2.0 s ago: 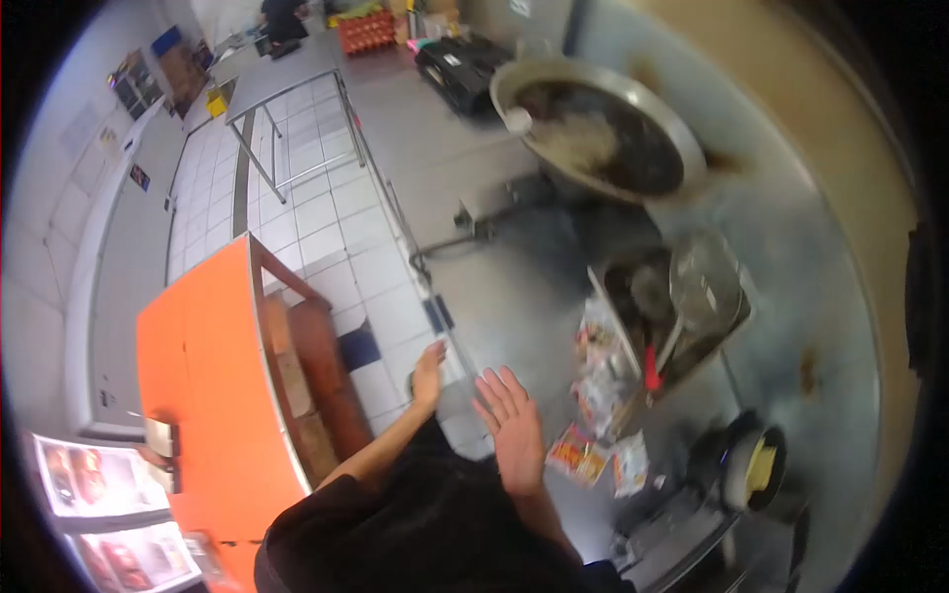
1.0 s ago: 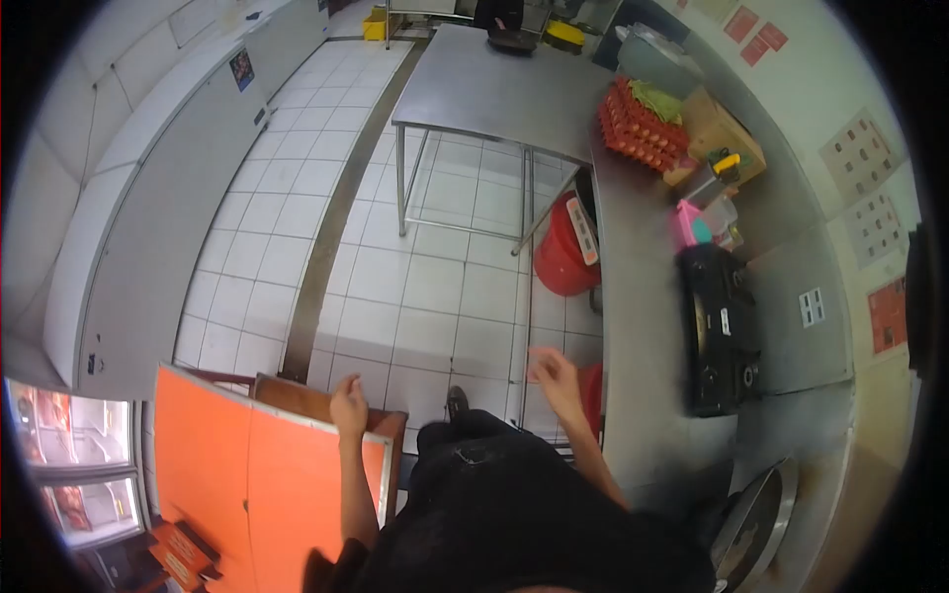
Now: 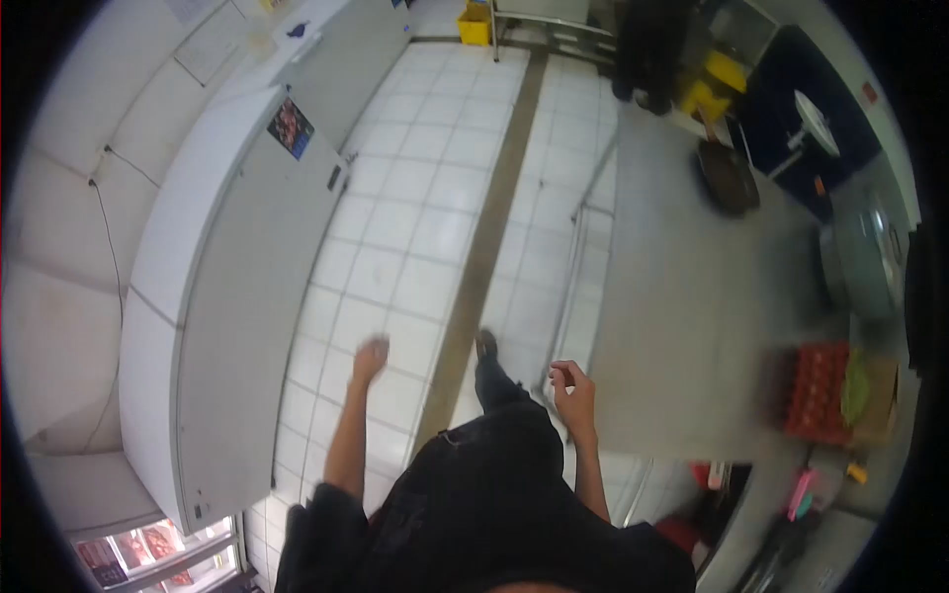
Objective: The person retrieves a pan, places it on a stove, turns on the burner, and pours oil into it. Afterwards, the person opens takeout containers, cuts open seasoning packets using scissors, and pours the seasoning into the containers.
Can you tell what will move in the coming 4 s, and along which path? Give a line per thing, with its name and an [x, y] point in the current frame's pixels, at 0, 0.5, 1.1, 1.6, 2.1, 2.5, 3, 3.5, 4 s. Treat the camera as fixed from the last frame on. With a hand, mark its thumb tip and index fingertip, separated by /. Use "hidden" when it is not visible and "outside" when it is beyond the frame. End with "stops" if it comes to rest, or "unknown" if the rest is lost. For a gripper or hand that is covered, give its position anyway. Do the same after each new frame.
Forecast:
left hand: [387, 342]/[385, 341] [336, 325]/[341, 332] [383, 21]/[385, 25] [357, 55]/[356, 59] outside outside outside outside outside
right hand: [558, 371]/[556, 365] [498, 141]/[501, 145] [488, 86]/[488, 92] outside outside outside outside outside outside

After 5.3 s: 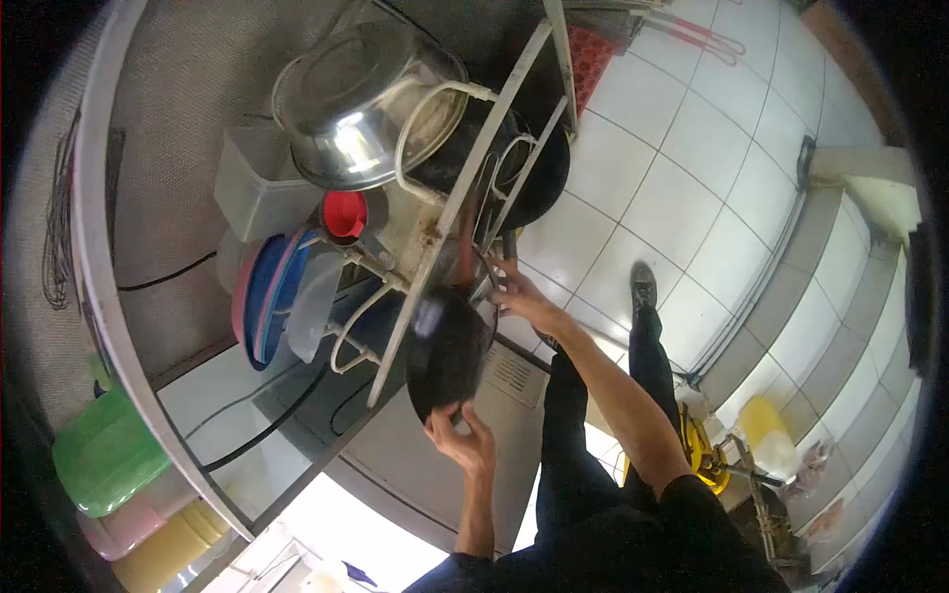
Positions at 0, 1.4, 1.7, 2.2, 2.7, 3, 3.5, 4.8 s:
square black grill pan with brown handle: [445, 350] [508, 501] [513, 515] [671, 516] [796, 330] [790, 352] [774, 334] outside
left hand: [465, 402]/[459, 407] [501, 528]/[490, 530] outside unknown
right hand: [488, 298]/[491, 261] [484, 323]/[487, 319] [606, 453]/[628, 444] [731, 575]/[737, 556] [784, 385]/[789, 401] [778, 371]/[788, 381] [768, 369]/[781, 371] outside

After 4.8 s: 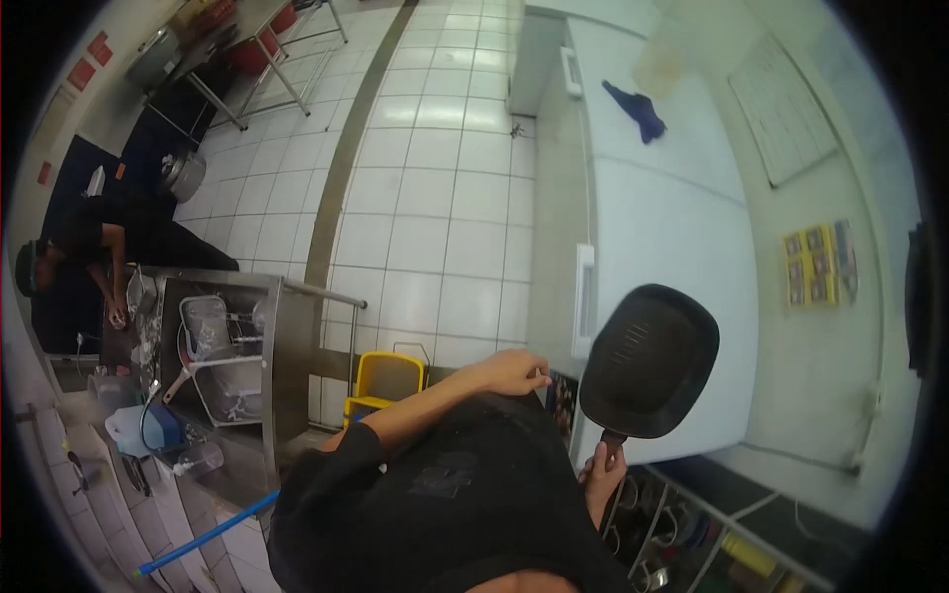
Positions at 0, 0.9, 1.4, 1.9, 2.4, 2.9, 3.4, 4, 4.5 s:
square black grill pan with brown handle: [649, 363] outside outside outside outside outside outside outside outside
left hand: [548, 383]/[541, 379] [348, 149]/[350, 152] outside outside outside outside outside outside outside
right hand: [605, 443]/[607, 438] [462, 10]/[466, 16] outside outside outside outside outside outside outside

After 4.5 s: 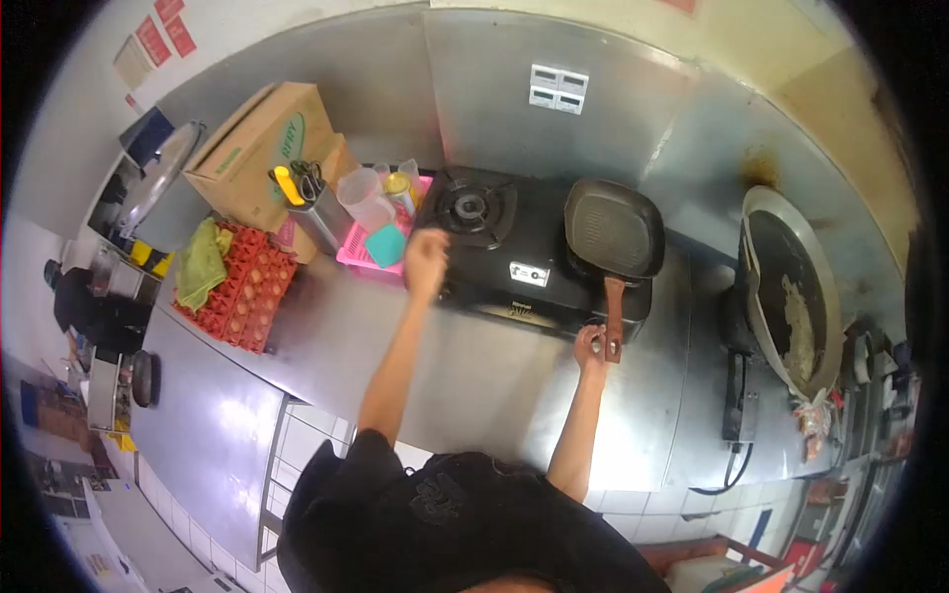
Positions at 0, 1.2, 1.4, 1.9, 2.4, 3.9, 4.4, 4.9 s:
square black grill pan with brown handle: [614, 233] [614, 233] [614, 233] [614, 233] [614, 233] [614, 233] [618, 231] [622, 215]
clear plastic measuring jug: [365, 199] [349, 183] [344, 172] [541, 206] [587, 231] [619, 201] [616, 192] [549, 180]
left hand: [438, 237]/[444, 242] [365, 204]/[361, 206] [359, 202]/[359, 203] [528, 218]/[519, 216] [595, 226]/[584, 221] [632, 182]/[618, 176] [603, 168]/[588, 176] [515, 177]/[513, 192]
right hand: [610, 334]/[605, 330] [597, 326]/[591, 331] [595, 326]/[588, 331] [599, 331]/[592, 339] [609, 341]/[599, 347] [598, 366]/[594, 371] [648, 317]/[613, 317] [620, 305]/[612, 317]

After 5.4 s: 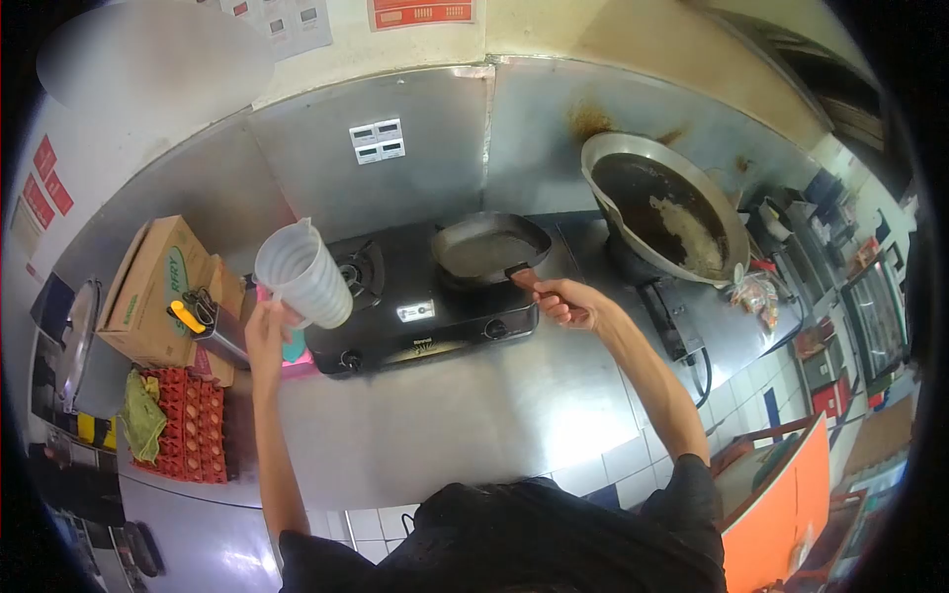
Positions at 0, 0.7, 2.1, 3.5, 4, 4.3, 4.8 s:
square black grill pan with brown handle: [489, 248] [537, 179] [470, 241] [507, 236] [524, 226] [522, 223] [519, 197]
clear plastic measuring jug: [304, 276] [252, 319] [260, 346] [239, 294] [255, 303] stops
left hand: [276, 304]/[285, 313] [238, 357]/[246, 363] [242, 385]/[252, 391] [234, 305]/[240, 309] [252, 319]/[258, 324] [253, 325]/[257, 326] [267, 392]/[264, 388]
right hand: [535, 283]/[543, 293] [564, 285]/[569, 302] [501, 364]/[497, 388] [543, 273]/[554, 285] [567, 265]/[583, 275] [566, 271]/[587, 283] [544, 279]/[553, 293]

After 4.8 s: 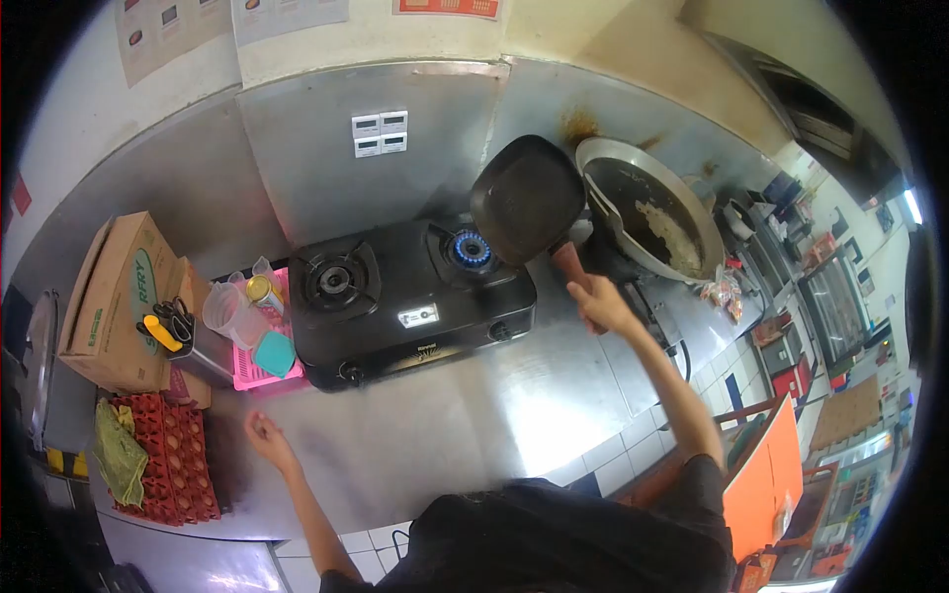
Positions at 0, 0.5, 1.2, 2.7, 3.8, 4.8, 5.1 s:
square black grill pan with brown handle: [528, 200] [499, 210] [486, 234] [523, 253] hidden hidden hidden
left hand: [263, 416]/[257, 411] [329, 445]/[325, 439] [384, 436]/[379, 430] [501, 303]/[518, 301] [766, 372]/[761, 371] [803, 343]/[800, 343] [787, 351]/[783, 348]
right hand: [571, 284]/[577, 296] [490, 302]/[496, 316] [499, 300]/[513, 323] [682, 502]/[676, 503] [752, 434]/[750, 434] [795, 429]/[791, 430] [791, 507]/[782, 512]

